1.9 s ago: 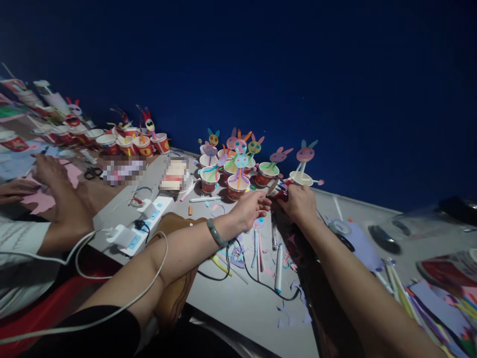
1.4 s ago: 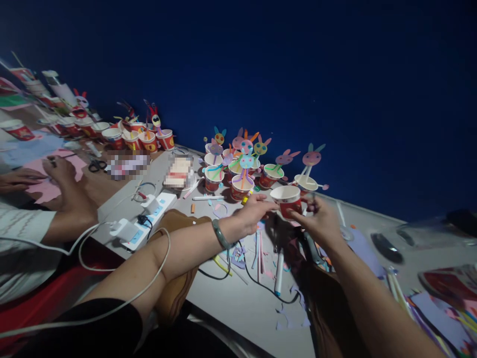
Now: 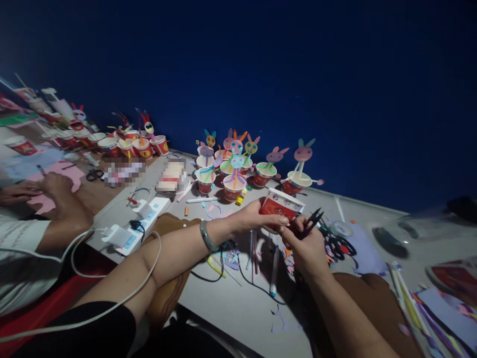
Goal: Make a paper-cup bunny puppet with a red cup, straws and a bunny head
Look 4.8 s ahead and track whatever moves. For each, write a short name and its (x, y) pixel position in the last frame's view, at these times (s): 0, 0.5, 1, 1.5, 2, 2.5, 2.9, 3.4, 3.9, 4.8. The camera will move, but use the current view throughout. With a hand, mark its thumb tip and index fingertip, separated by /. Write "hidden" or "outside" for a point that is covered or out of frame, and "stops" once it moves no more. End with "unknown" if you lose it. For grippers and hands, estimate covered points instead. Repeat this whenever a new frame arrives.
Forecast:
red paper cup: (279, 209) (266, 192) (265, 195) (266, 199) (266, 200) (265, 200) (265, 202) (263, 197) (260, 193) (261, 192)
black scissors: (309, 225) (273, 228) (268, 228) (274, 224) (272, 224) (271, 225) (272, 225) (271, 225) (272, 219) (272, 219)
left hand: (293, 220)/(292, 214) (265, 181)/(276, 196) (260, 184)/(276, 198) (259, 186)/(276, 200) (261, 188)/(275, 198) (260, 190)/(274, 198) (261, 190)/(273, 198) (266, 187)/(270, 200) (274, 190)/(269, 199) (273, 192)/(268, 195)
right hand: (273, 226)/(299, 230) (272, 233)/(276, 249) (268, 230)/(264, 239) (272, 221)/(272, 240) (272, 220)/(272, 238) (270, 218)/(271, 238) (271, 217)/(270, 235) (270, 219)/(272, 238) stops

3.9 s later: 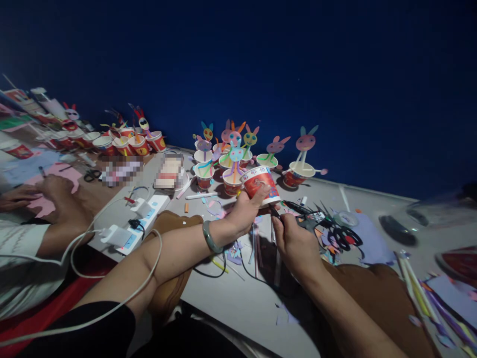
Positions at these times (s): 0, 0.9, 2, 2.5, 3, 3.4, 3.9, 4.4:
red paper cup: (261, 186) (261, 186) (264, 186) (266, 185) stops
black scissors: (274, 213) (273, 213) (277, 215) (281, 218) (286, 221) (284, 213) stops
left hand: (275, 183)/(271, 192) (274, 185)/(269, 187) (277, 185)/(270, 188) (278, 185)/(271, 183) (273, 189)/(279, 178) (278, 184)/(272, 182) stops
right hand: (269, 217)/(278, 229) (273, 213)/(277, 231) (274, 214)/(280, 231) (280, 211)/(277, 228) (284, 212)/(281, 228) (283, 215)/(287, 227) (280, 213)/(285, 226) (283, 211)/(284, 226)

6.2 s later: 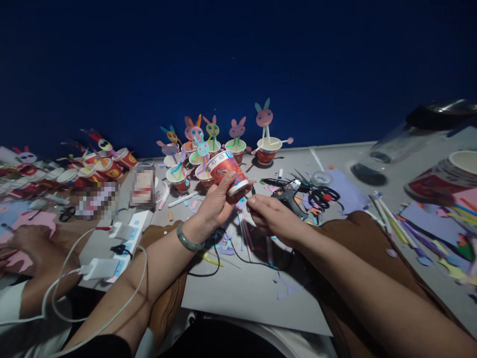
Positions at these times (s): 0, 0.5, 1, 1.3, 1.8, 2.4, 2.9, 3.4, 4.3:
black scissors: (249, 198) (249, 197) (248, 196) (248, 196) (251, 196) (250, 195) (250, 197) (251, 205) (274, 187)
left hand: (237, 168)/(238, 174) (240, 166)/(241, 176) (236, 165)/(241, 175) (238, 166)/(243, 176) (237, 168)/(243, 177) (238, 169)/(244, 178) (238, 170)/(243, 177) (241, 173)/(243, 178) (242, 183)/(239, 168)
right hand: (246, 196)/(252, 211) (247, 202)/(253, 209) (244, 199)/(251, 207) (244, 200)/(252, 210) (249, 200)/(254, 205) (249, 201)/(253, 206) (243, 202)/(250, 207) (244, 195)/(244, 210) (256, 191)/(271, 201)

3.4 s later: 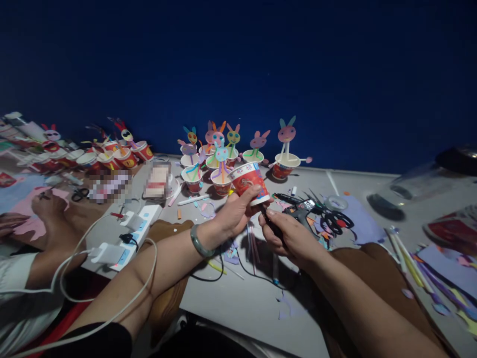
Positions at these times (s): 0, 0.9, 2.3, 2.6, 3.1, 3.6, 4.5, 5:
red paper cup: (250, 185) (252, 179) (272, 197) (270, 198) (266, 202) (260, 198) stops
black scissors: (268, 218) (295, 205) (305, 206) (302, 206) (302, 207) (310, 209) (278, 206) (276, 205)
left hand: (265, 185)/(263, 190) (264, 195)/(260, 179) (272, 222)/(273, 186) (266, 218)/(271, 182) (264, 187)/(269, 189) (269, 204)/(264, 186) (256, 176)/(266, 185) (267, 206)/(263, 187)
right hand: (264, 207)/(259, 222) (277, 205)/(288, 217) (267, 211)/(290, 211) (264, 212)/(286, 211) (265, 207)/(295, 214) (306, 199)/(301, 213) (273, 207)/(276, 221) (272, 207)/(275, 221)

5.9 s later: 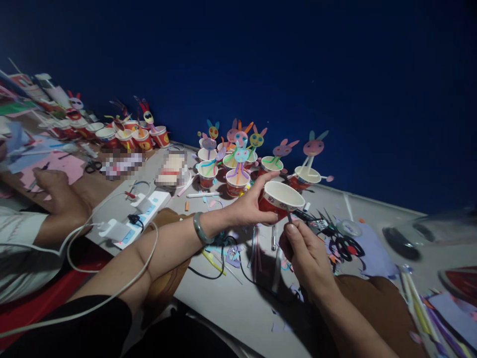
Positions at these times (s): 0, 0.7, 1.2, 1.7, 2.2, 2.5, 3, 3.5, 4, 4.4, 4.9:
black scissors: (290, 220) (289, 218) (286, 218) (287, 219) (286, 217) stops
left hand: (283, 219)/(283, 173) (283, 215)/(277, 197) (279, 211)/(274, 205) (282, 209)/(275, 205) (277, 207)/(276, 204) (275, 207)/(275, 204) (274, 206)/(273, 203) (272, 208)/(275, 210) stops
right hand: (287, 224)/(289, 244) (286, 222)/(287, 242) (283, 223)/(284, 242) (283, 222)/(282, 238) (281, 222)/(284, 237) (281, 223)/(286, 235) (280, 223)/(285, 236) (280, 223)/(284, 229) (279, 223)/(285, 232) (278, 218)/(285, 236) (281, 216)/(286, 237)

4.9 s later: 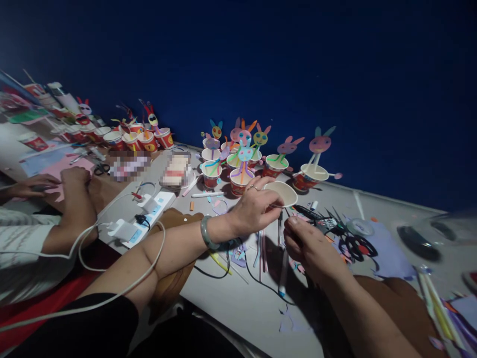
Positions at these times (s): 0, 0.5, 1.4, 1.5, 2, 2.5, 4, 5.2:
black scissors: (289, 217) (302, 214) (300, 216) (296, 217) stops
left hand: (279, 207)/(281, 208) (295, 215)/(287, 182) (291, 219)/(282, 180) stops
right hand: (287, 215)/(292, 237) (296, 221)/(296, 232) (292, 220)/(299, 232) (292, 220)/(298, 237) (292, 219)/(300, 229) (292, 222)/(297, 237) (290, 223)/(297, 231) (290, 225)/(294, 232)

